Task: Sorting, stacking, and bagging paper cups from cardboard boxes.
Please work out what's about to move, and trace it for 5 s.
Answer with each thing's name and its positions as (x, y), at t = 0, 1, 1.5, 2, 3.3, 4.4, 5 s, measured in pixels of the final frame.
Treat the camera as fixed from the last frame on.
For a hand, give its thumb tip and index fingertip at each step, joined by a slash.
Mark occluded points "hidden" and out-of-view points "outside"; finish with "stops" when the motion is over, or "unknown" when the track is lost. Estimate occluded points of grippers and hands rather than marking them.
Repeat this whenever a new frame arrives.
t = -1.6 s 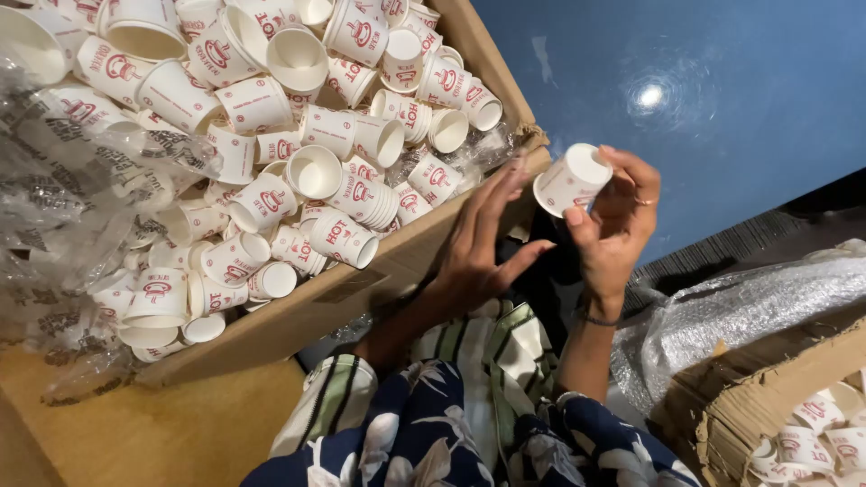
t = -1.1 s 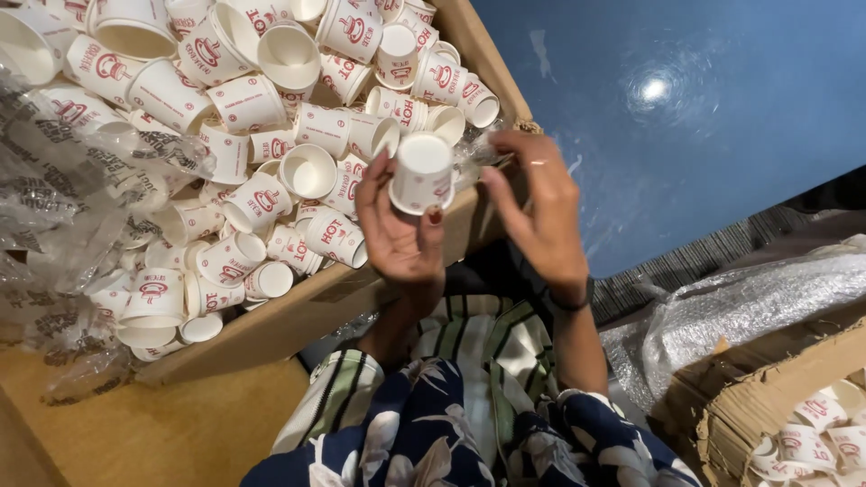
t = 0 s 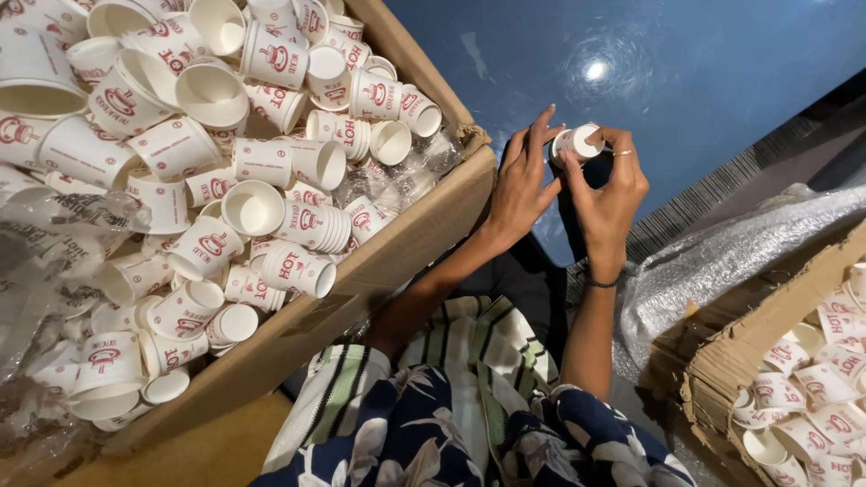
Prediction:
white paper cup with red print: (582, 142) (593, 168) (593, 168) hidden hidden hidden hidden
white paper cup with red print: (375, 97) (375, 97) (367, 98) (604, 154) (597, 178) (655, 246) hidden
white paper cup with red print: hidden hidden hidden hidden hidden (858, 448) (642, 234)
left hand: (571, 173)/(550, 106) (586, 191)/(574, 143) (586, 196)/(573, 147) (538, 178)/(553, 148) (585, 206)/(588, 160) (637, 263)/(659, 222) (635, 262)/(650, 221)
right hand: (568, 148)/(599, 136) (434, 147)/(428, 115) (430, 136)/(426, 110) (599, 174)/(647, 136) (597, 210)/(640, 166) (823, 435)/outside (640, 264)/(685, 253)

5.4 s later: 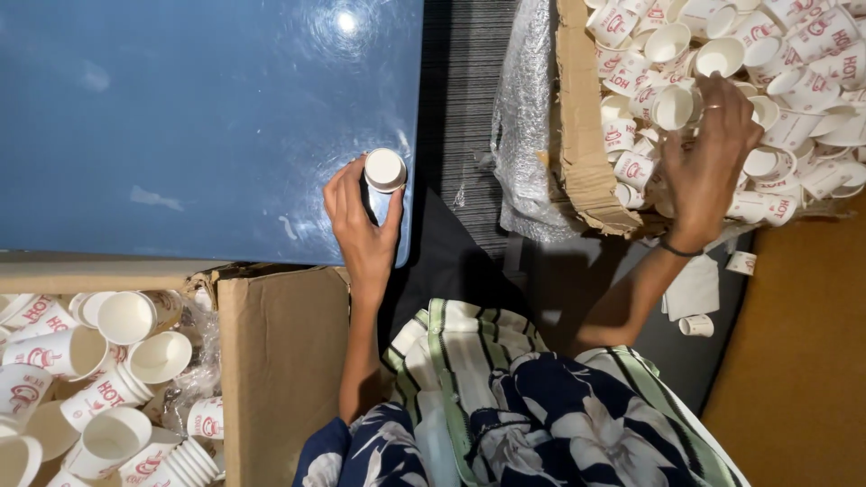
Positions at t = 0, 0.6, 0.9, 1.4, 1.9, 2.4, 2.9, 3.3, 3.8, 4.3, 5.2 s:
white paper cup with red print: (677, 107) (523, 121) (381, 163) (381, 170) (381, 170) (381, 170) hidden hidden hidden hidden hidden
white paper cup with red print: (680, 143) (680, 143) (680, 143) (680, 143) (677, 115) (632, 90) (391, 142) (380, 163) (380, 163) (380, 163) hidden
white paper cup with red print: hidden hidden hidden hidden hidden hidden (681, 144) (681, 144) (696, 141) (458, 158) (379, 167)
left hand: (396, 189)/(364, 161) (389, 191)/(355, 160) (386, 194)/(353, 160) (393, 190)/(359, 161) (395, 193)/(362, 162) (392, 192)/(358, 161) (392, 190)/(357, 156) (395, 185)/(352, 148) (397, 186)/(362, 155) (388, 188)/(350, 157) (392, 190)/(357, 159)
right hand: (680, 133)/(703, 87) (523, 136)/(547, 101) (382, 182)/(385, 138) (522, 133)/(532, 97) (657, 132)/(668, 105) (618, 127)/(659, 97) (384, 174)/(404, 115) (430, 176)/(443, 129) (675, 151)/(731, 122) (463, 172)/(485, 141) (625, 182)/(644, 149)

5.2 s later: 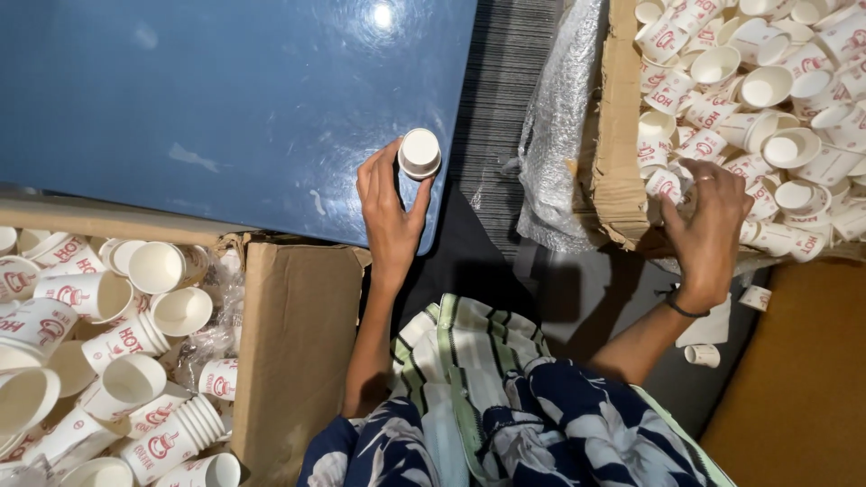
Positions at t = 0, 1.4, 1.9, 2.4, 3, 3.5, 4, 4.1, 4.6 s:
white paper cup with red print: (668, 185) (420, 151) (420, 151) (420, 151) hidden hidden hidden hidden hidden
white paper cup with red print: (717, 202) (717, 202) (726, 209) (599, 159) (418, 139) (426, 142) stops
right hand: (662, 199)/(686, 168) (539, 160)/(573, 118) (709, 223)/(752, 210) (590, 170)/(630, 151) (414, 167)/(416, 129) (657, 208)/(672, 189) (665, 240)/(674, 205) (666, 246)/(674, 204) (667, 241)/(689, 203)

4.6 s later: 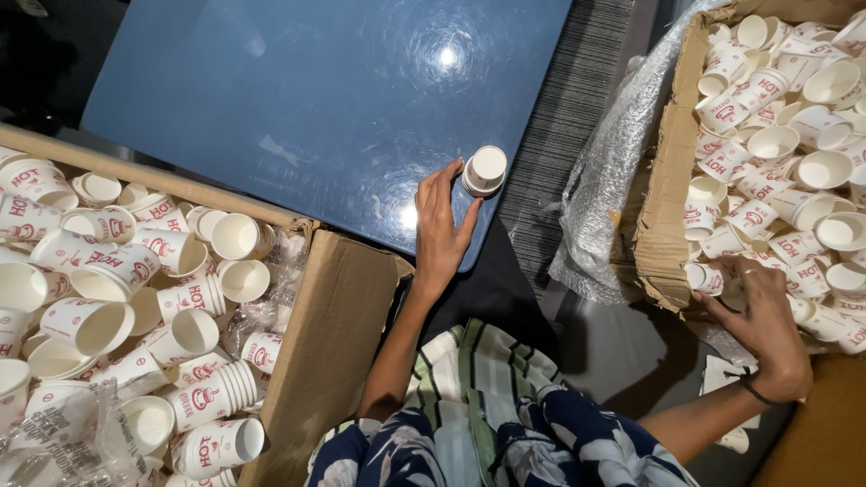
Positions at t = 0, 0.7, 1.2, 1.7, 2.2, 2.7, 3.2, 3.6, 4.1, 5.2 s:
white paper cup with red print: (706, 279) (725, 269) (785, 251) (520, 157) (483, 169) (483, 169) (483, 169) (483, 169) hidden hidden
white paper cup with red print: hidden hidden hidden (759, 218) (759, 218) (759, 218) (729, 165) (546, 163) (485, 168) (481, 169)
left hand: (479, 200)/(457, 162) (476, 199)/(456, 162) (478, 199)/(456, 161) (490, 204)/(460, 156) (483, 201)/(462, 160) (489, 199)/(467, 162) (487, 200)/(458, 158) (502, 204)/(468, 148) (492, 203)/(470, 153) (489, 201)/(463, 160)
right hand: (698, 297)/(724, 264) (709, 280)/(737, 259) (763, 251)/(810, 252) (505, 168)/(540, 133) (494, 205)/(530, 148) (734, 231)/(747, 219) (721, 193)/(744, 162) (537, 191)/(570, 151) (477, 199)/(478, 162) (676, 274)/(691, 255)

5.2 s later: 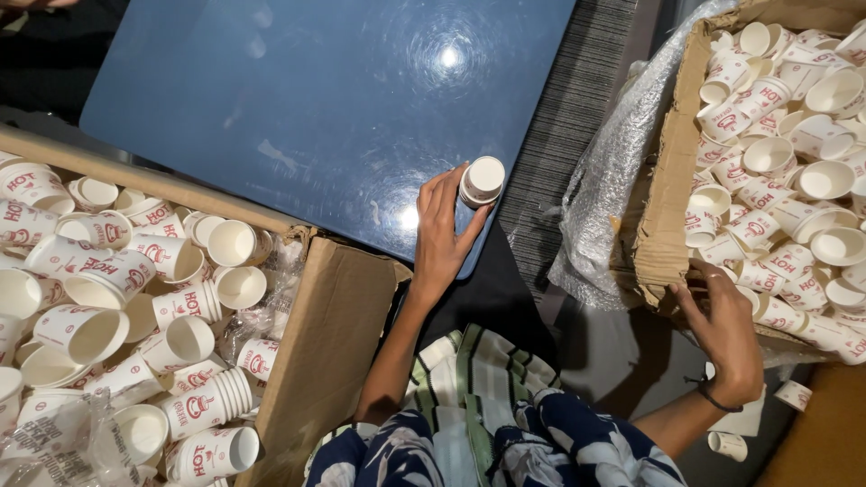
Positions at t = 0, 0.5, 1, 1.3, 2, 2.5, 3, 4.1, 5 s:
short stack of nested paper cups: hidden (718, 269) (725, 270) (778, 271) (543, 169) (518, 151) (493, 169) (489, 171) hidden
white paper cup with red print: hidden hidden hidden hidden hidden hidden hidden (779, 218) (496, 174)
right hand: (677, 282)/(692, 263) (702, 287)/(724, 283) (718, 285)/(737, 285) (753, 277)/(774, 286) (516, 179)/(547, 133) (497, 169)/(511, 147) (476, 192)/(502, 157) (750, 213)/(801, 209) (494, 203)/(521, 167)

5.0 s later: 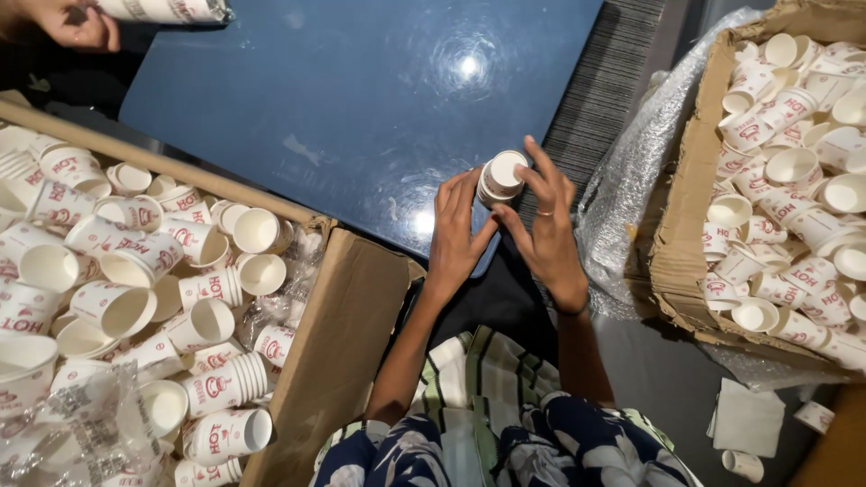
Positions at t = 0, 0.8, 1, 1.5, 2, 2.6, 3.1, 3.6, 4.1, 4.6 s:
white paper cup with red print: hidden hidden hidden outside (828, 306) (511, 170) (506, 176) (506, 176) (506, 176) hidden
white paper cup with red print: hidden hidden hidden hidden hidden (733, 266) (733, 266) (739, 270) (541, 254) (509, 154)
left hand: (500, 213)/(482, 168) (509, 211)/(487, 171) (509, 211)/(487, 171) (507, 213)/(486, 173) (505, 214)/(484, 174) (495, 214)/(477, 173) (502, 213)/(481, 177) (505, 214)/(479, 172) (540, 280)/(504, 227) (531, 179)/(505, 131)
right hand: (503, 202)/(531, 166) (856, 320)/outside (849, 312)/outside (860, 318)/outside (856, 294)/(856, 303) (503, 186)/(533, 154) (654, 212)/(667, 194) (747, 277)/(760, 273) (571, 259)/(566, 251) (693, 269)/(709, 269)

